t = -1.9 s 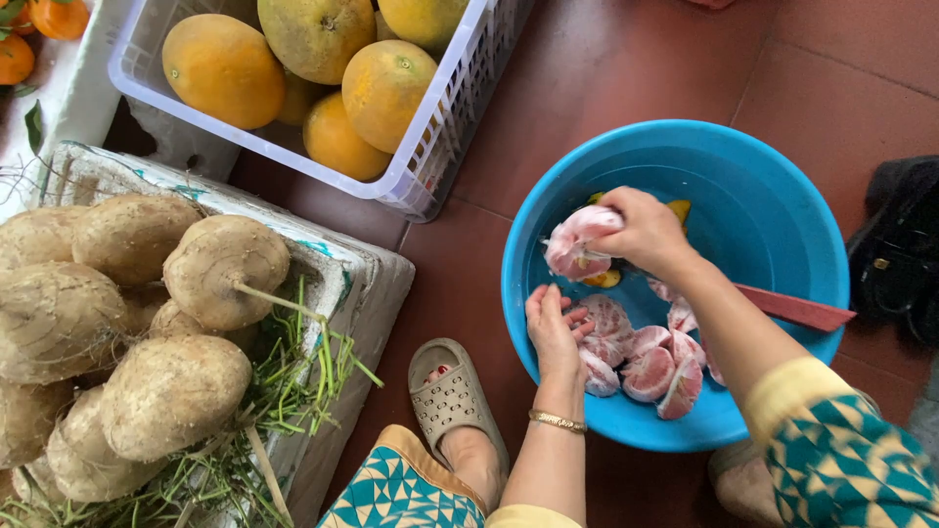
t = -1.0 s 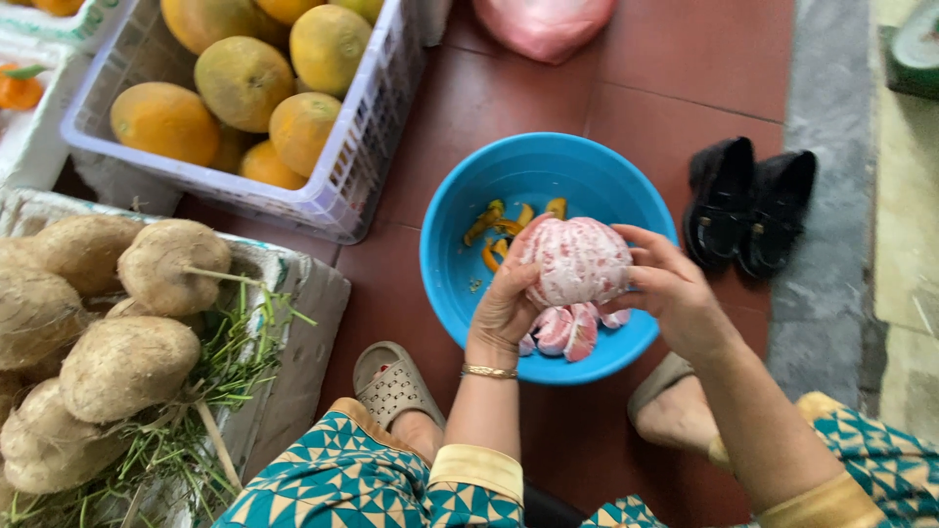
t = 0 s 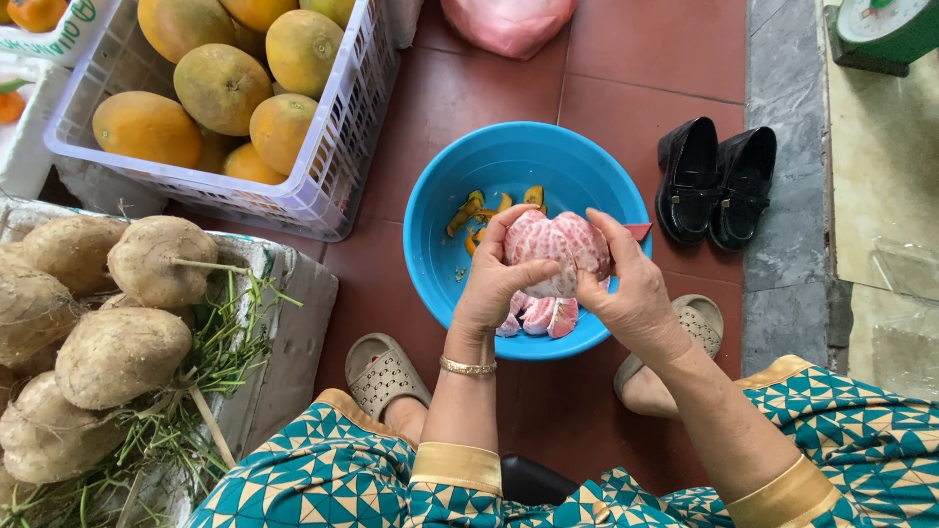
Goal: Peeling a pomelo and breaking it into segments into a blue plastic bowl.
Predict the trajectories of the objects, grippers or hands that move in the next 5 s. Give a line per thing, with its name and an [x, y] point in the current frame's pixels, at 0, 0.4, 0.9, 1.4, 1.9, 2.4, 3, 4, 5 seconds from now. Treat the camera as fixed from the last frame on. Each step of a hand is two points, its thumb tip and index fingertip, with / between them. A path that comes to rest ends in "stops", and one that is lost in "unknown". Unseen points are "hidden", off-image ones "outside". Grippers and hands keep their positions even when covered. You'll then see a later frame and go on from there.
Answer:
peeled pink pomelo half: [556, 251] [563, 258] [573, 274] [579, 276] [573, 266] [516, 261] [536, 265] [534, 270] [502, 270]
left hand: [564, 272]/[532, 205] [554, 257]/[535, 209] [585, 297]/[565, 225] [587, 292]/[568, 227] [563, 263]/[550, 217] [497, 235]/[499, 228] [513, 244]/[508, 234] [502, 235]/[509, 245] [481, 236]/[490, 252]
right hand: [581, 280]/[588, 211] [602, 290]/[622, 193] [612, 285]/[585, 240] [598, 232]/[589, 232] [614, 237]/[592, 221] [568, 276]/[584, 256] [547, 262]/[546, 226] [548, 316]/[551, 233] [561, 250]/[565, 239]

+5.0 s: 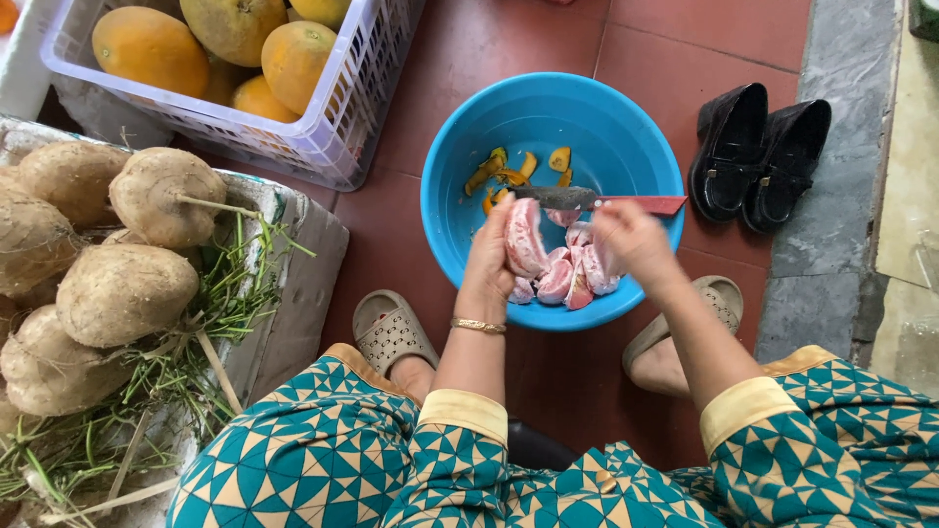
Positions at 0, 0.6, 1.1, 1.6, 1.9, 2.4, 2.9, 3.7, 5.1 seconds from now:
peeled pink pomelo half: [525, 238] [540, 249] [558, 247] [565, 253] [569, 251] [634, 231] [605, 259] [569, 260] hidden
peeled pink pomelo half: [504, 261] [504, 261] [504, 261] [504, 261] [504, 261] [504, 261] [504, 261] [504, 261] [542, 205]
left hand: [507, 199]/[515, 217] [529, 223]/[524, 221] [548, 215]/[550, 242] [548, 221]/[556, 243] [546, 222]/[562, 240] [508, 193]/[509, 201] [485, 240]/[478, 228] [484, 227]/[477, 223] [479, 182]/[527, 198]
right hand: [591, 222]/[596, 211] [561, 248]/[571, 214] [551, 243]/[557, 214] [574, 237]/[575, 212] [580, 232]/[577, 209] [645, 203]/[642, 198] [618, 247]/[629, 245] [567, 270]/[570, 232] [545, 253]/[570, 159]

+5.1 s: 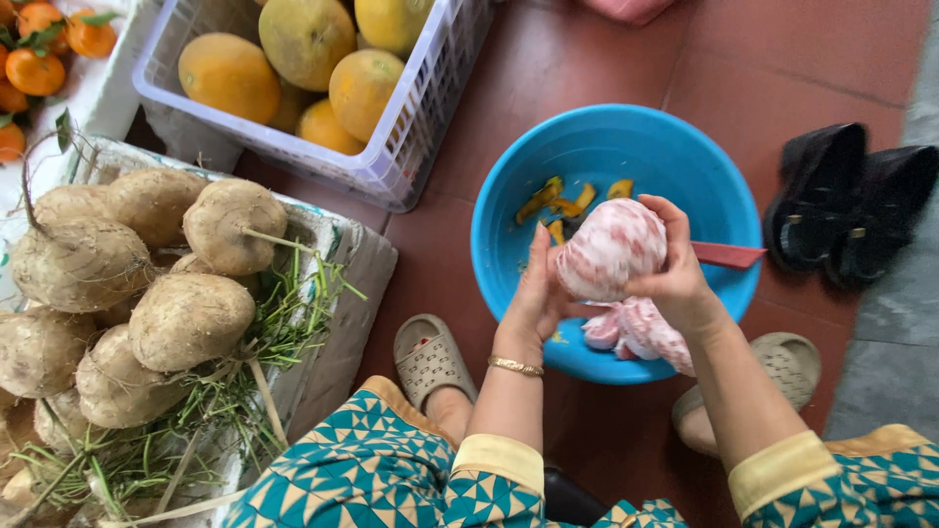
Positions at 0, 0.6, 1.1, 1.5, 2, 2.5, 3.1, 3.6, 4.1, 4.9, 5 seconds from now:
peeled pink pomelo half: [610, 249] [670, 318] [632, 319] [652, 346] hidden hidden [633, 333] [667, 385] [722, 462] [801, 468] [810, 471]
left hand: [541, 218]/[591, 233] [671, 333]/[636, 250] [638, 352]/[601, 270] [667, 376]/[630, 287] unknown
right hand: [610, 300]/[643, 199] [669, 339]/[687, 256] [633, 337]/[641, 272] unknown

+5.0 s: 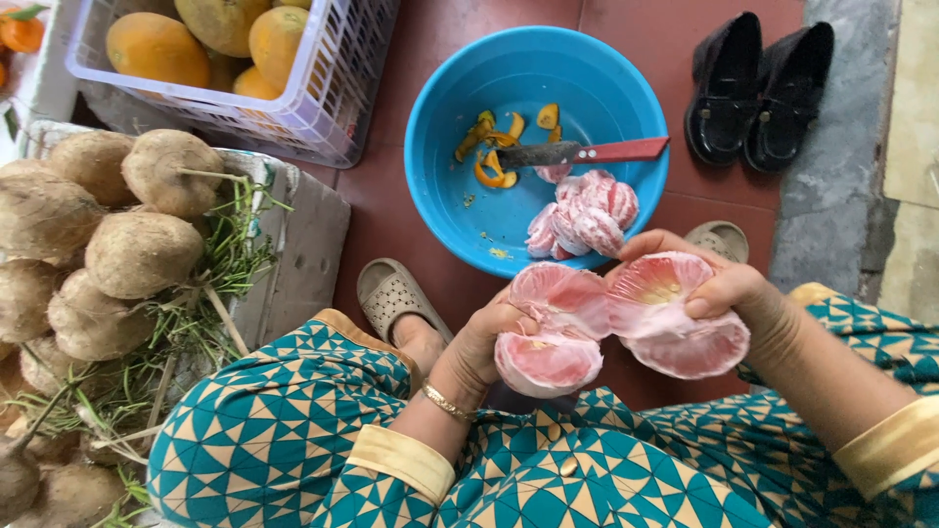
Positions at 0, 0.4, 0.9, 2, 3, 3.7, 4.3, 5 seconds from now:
peeled pink pomelo half: [673, 314] [825, 264] [767, 253] [586, 226] [571, 255] [558, 250] [559, 261] [547, 256]
chunk of pink pomelo segments: [550, 330] [484, 291] [505, 190] stops
left hand: [528, 326]/[572, 276] [451, 282]/[473, 255] [502, 187]/[488, 177] [542, 177]/[589, 206] [536, 214]/[547, 232] [518, 215]/[528, 229] [517, 230]/[533, 235] [518, 211]/[529, 225]
right hand: [704, 309]/[632, 254] [846, 253]/[817, 195] [803, 262]/[787, 187] [610, 245]/[617, 174] [577, 245]/[584, 194] [570, 271]/[585, 180] [573, 287]/[593, 201] [548, 236]/[541, 207]

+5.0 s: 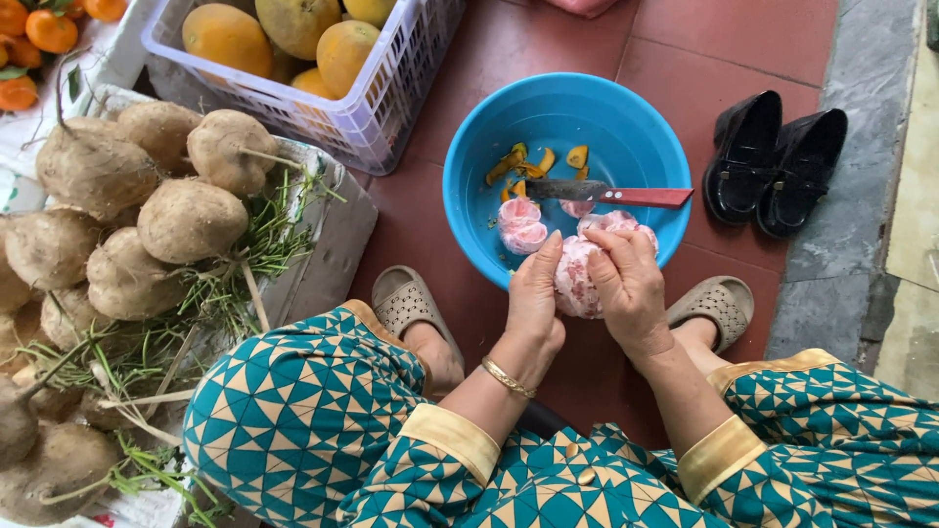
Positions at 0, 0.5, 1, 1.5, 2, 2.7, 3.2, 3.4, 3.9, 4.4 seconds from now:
peeled pink pomelo half: [580, 276] [583, 280] [579, 285] [549, 292] [513, 249] [530, 237] [539, 241] [537, 239] [540, 243] [565, 248]
left hand: [556, 233]/[560, 247] [557, 233]/[565, 243] [553, 246]/[565, 253] [543, 251]/[541, 266] [485, 217]/[504, 230] [520, 214]/[519, 214] [510, 214]/[519, 218] [504, 208]/[515, 221] [529, 208]/[530, 219] [532, 209]/[546, 215]
right hand: [588, 255]/[583, 230] [609, 255]/[593, 236] [595, 271]/[592, 254] [562, 264]/[553, 252] [556, 235]/[571, 221] [540, 235]/[532, 213] [543, 276]/[544, 208] [542, 259]/[550, 203] [545, 233]/[542, 215] [574, 233]/[571, 209]

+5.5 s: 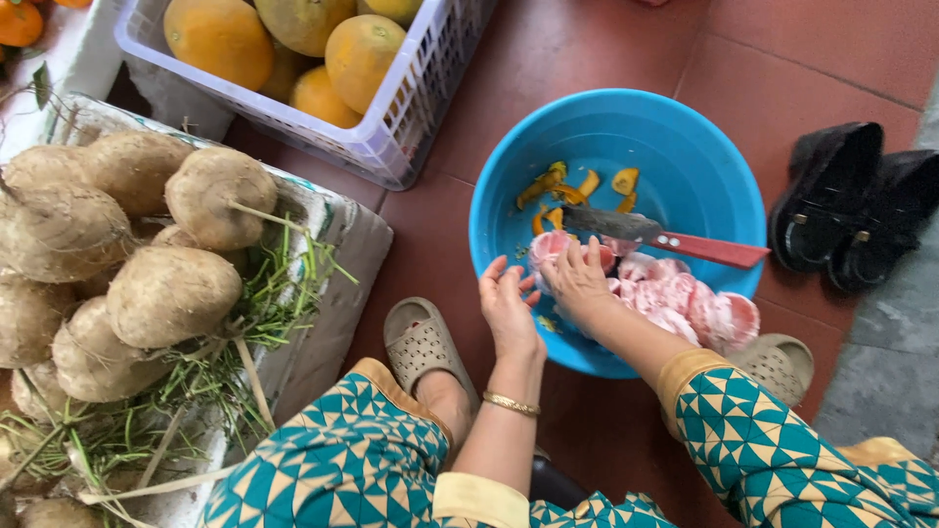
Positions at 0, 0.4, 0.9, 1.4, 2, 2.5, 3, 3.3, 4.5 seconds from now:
chunk of pink pomelo segments: [553, 254] [547, 248] [627, 320] [642, 337] [660, 350] [687, 391] [678, 384] [662, 369] [520, 275]
left hand: [513, 268]/[503, 258] [511, 262]/[499, 250] [606, 286]/[577, 248] [607, 288]/[578, 256] [617, 280]/[623, 285] [693, 354]/[671, 306] [649, 326]/[651, 294] [689, 367]/[650, 311] [470, 250]/[491, 240]
right hand: [559, 304]/[555, 270] [551, 284]/[561, 248] [643, 326]/[644, 276] [638, 368]/[691, 295] [638, 360]/[680, 289] [649, 385]/[685, 310] [731, 357]/[694, 289] [667, 321]/[667, 289] [574, 268]/[567, 244]

